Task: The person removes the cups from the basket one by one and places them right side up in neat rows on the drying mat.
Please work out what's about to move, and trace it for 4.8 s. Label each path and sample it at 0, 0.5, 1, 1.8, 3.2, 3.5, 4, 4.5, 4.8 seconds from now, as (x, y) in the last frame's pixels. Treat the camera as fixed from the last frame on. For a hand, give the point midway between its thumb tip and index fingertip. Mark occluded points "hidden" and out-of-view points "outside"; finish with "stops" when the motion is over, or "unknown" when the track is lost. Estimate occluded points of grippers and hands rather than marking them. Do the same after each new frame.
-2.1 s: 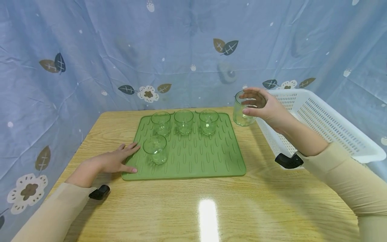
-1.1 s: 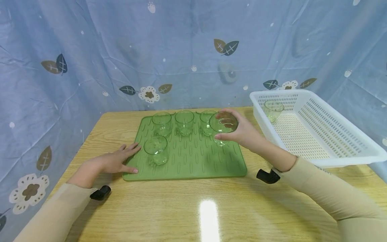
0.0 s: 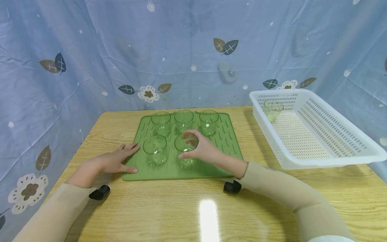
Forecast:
right hand: (182, 144) (180, 146) (179, 147) (187, 144) (260, 80) (277, 75) (278, 91) (276, 101) (276, 105)

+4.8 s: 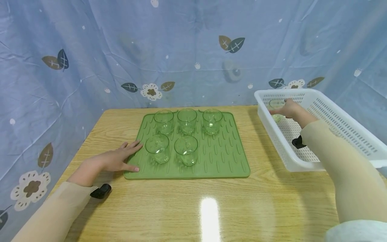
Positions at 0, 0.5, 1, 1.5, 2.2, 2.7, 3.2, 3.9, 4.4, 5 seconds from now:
green glass cup: (278, 110) (278, 110) (285, 101) (290, 98) (293, 93) (279, 95) (260, 109) (245, 128) (227, 140) (219, 149)
right hand: (280, 106) (282, 105) (289, 93) (294, 89) (291, 82) (277, 86) (256, 101) (241, 122) (224, 136) (215, 145)

